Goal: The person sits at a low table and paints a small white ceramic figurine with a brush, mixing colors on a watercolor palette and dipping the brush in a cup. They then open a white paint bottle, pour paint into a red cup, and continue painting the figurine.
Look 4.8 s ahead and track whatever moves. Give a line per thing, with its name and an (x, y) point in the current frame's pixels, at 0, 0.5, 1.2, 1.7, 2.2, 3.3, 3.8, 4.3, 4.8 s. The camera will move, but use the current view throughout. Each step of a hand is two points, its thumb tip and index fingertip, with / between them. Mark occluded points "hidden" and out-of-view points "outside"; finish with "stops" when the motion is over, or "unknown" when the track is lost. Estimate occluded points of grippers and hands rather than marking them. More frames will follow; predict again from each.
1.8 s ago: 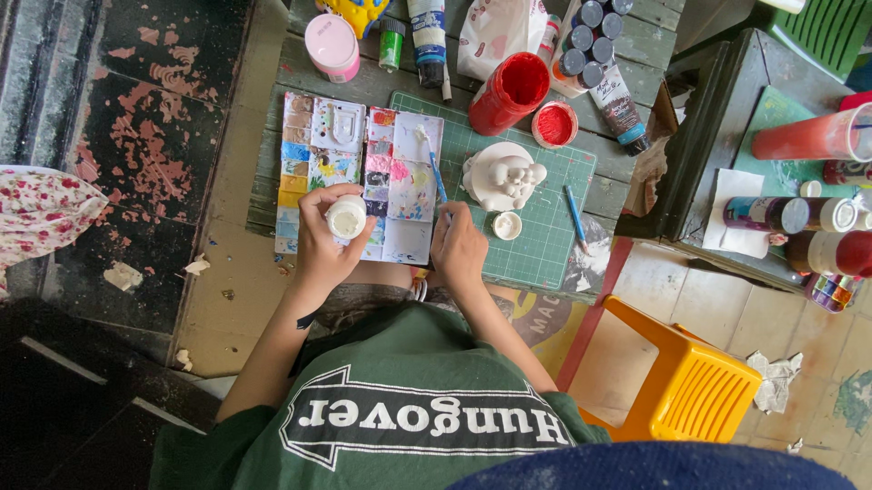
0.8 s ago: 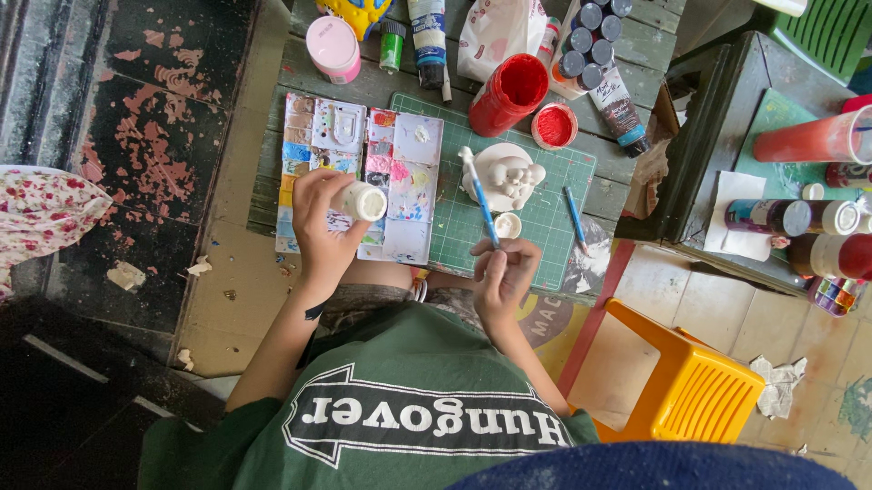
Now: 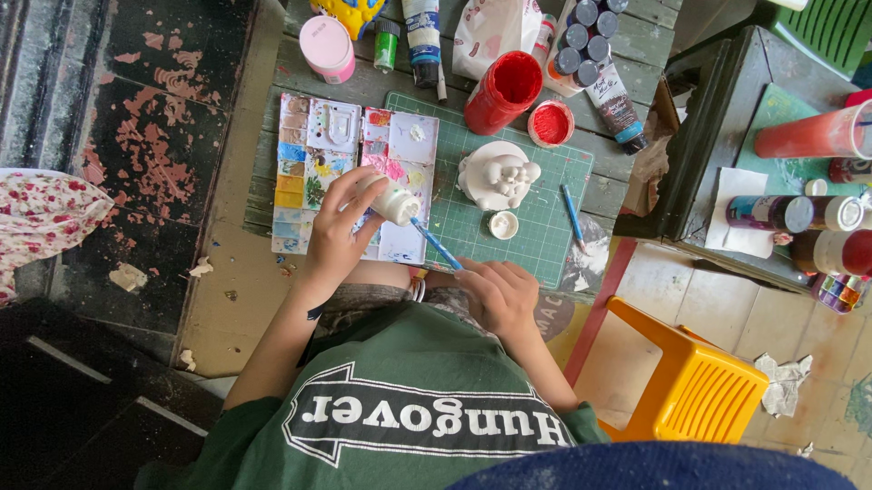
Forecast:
small white paint bottle: (391, 201) (400, 202) (378, 192) (387, 196) (382, 192) (357, 189) (353, 187) (352, 190) (373, 193)
light blue brush with white tip: (439, 246) (440, 230) (465, 227) (457, 228) (451, 229) (436, 181) (442, 177) (438, 180) (607, 240)
left hand: (386, 217)/(385, 182) (389, 219)/(399, 187) (374, 213)/(364, 176) (385, 214)/(372, 177) (379, 211)/(365, 175) (364, 209)/(339, 174) (362, 206)/(334, 174) (360, 207)/(332, 176) (380, 212)/(364, 170)
right hand: (467, 273)/(469, 270) (463, 247)/(463, 242) (511, 250)/(505, 246) (492, 251)/(496, 249) (496, 251)/(500, 250) (435, 208)/(443, 216) (438, 209)/(444, 212) (438, 210)/(444, 213) (581, 276)/(601, 260)

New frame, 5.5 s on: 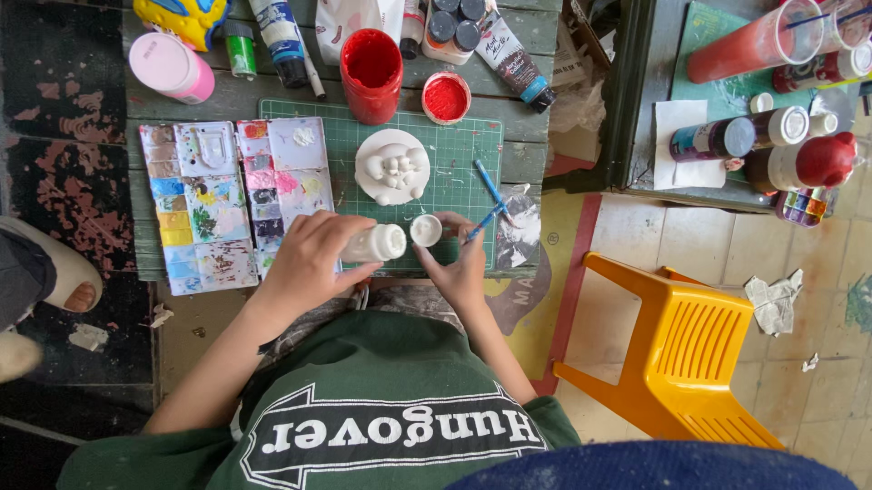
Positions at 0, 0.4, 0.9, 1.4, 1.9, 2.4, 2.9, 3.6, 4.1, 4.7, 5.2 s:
small white paint bottle: (373, 244) (408, 258) (421, 256) (458, 246) (474, 241) (461, 246) (440, 246) (242, 87) (231, 84) stops
white bottle cap: (426, 230) (443, 255) (452, 253) (482, 242) hidden hidden hidden (240, 83) (222, 78) stops
light blue brush with white tip: (488, 220) (518, 228) (513, 220) (530, 185) (512, 169) (512, 196) (506, 182) (566, 168) (473, 160) (249, 110) (267, 139)
left hand: (376, 265)/(372, 222) (412, 275)/(413, 237) (429, 266)/(428, 243) (475, 240)/(470, 253) (492, 261)/(473, 233) (469, 269)/(444, 257) (444, 270)/(429, 240) (277, 102)/(244, 69) (332, 151)/(320, 123) (287, 154)/(303, 154) (284, 177)/(290, 172)
right hand: (416, 242)/(451, 224) (429, 274)/(469, 254) (448, 268)/(473, 241) (505, 220)/(487, 219) (507, 205)/(494, 211) (494, 216)/(476, 218) (469, 216)/(467, 214) (542, 205)/(521, 216) (461, 207)/(452, 225) (356, 121)/(362, 95) outside

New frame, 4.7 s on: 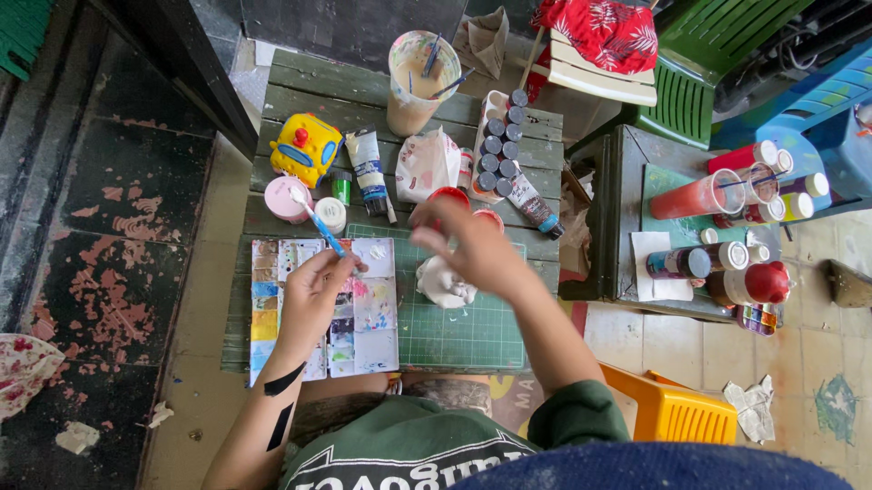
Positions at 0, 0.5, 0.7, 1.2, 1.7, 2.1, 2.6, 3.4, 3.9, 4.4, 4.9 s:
light blue brush with white tip: (324, 230) (321, 250) (310, 248) (319, 248) (359, 220) (416, 174) (400, 215) (390, 210) (390, 187) (404, 216) (393, 207)
dark blue thin paintbrush: (432, 56) (432, 52) (432, 51) (466, 30) (488, 84) (538, 219) (458, 244) (477, 245) (514, 243) (462, 243) (479, 246)
open red paint jar: (441, 208) (441, 208) (441, 208) (441, 208) (441, 208) (441, 213) (441, 230) (433, 228) (426, 220) (448, 234) (439, 228)
left hand: (349, 265)/(359, 264) (332, 281)/(335, 277) (321, 278)/(323, 276) (328, 280)/(330, 273) (390, 262)/(365, 238) (448, 243)/(415, 196) (433, 261)/(416, 213) (428, 258)/(403, 212) (428, 246)/(391, 207) (440, 259)/(418, 210) (431, 249)/(406, 206)
right hand: (419, 245)/(423, 226) (416, 91)/(404, 68) (427, 0)/outside outside (498, 81)/(496, 76) (548, 217)/(560, 214) (458, 258)/(467, 260) (490, 247)/(506, 248) (546, 248)/(554, 253) (457, 249)/(467, 254) (490, 248)/(505, 253)

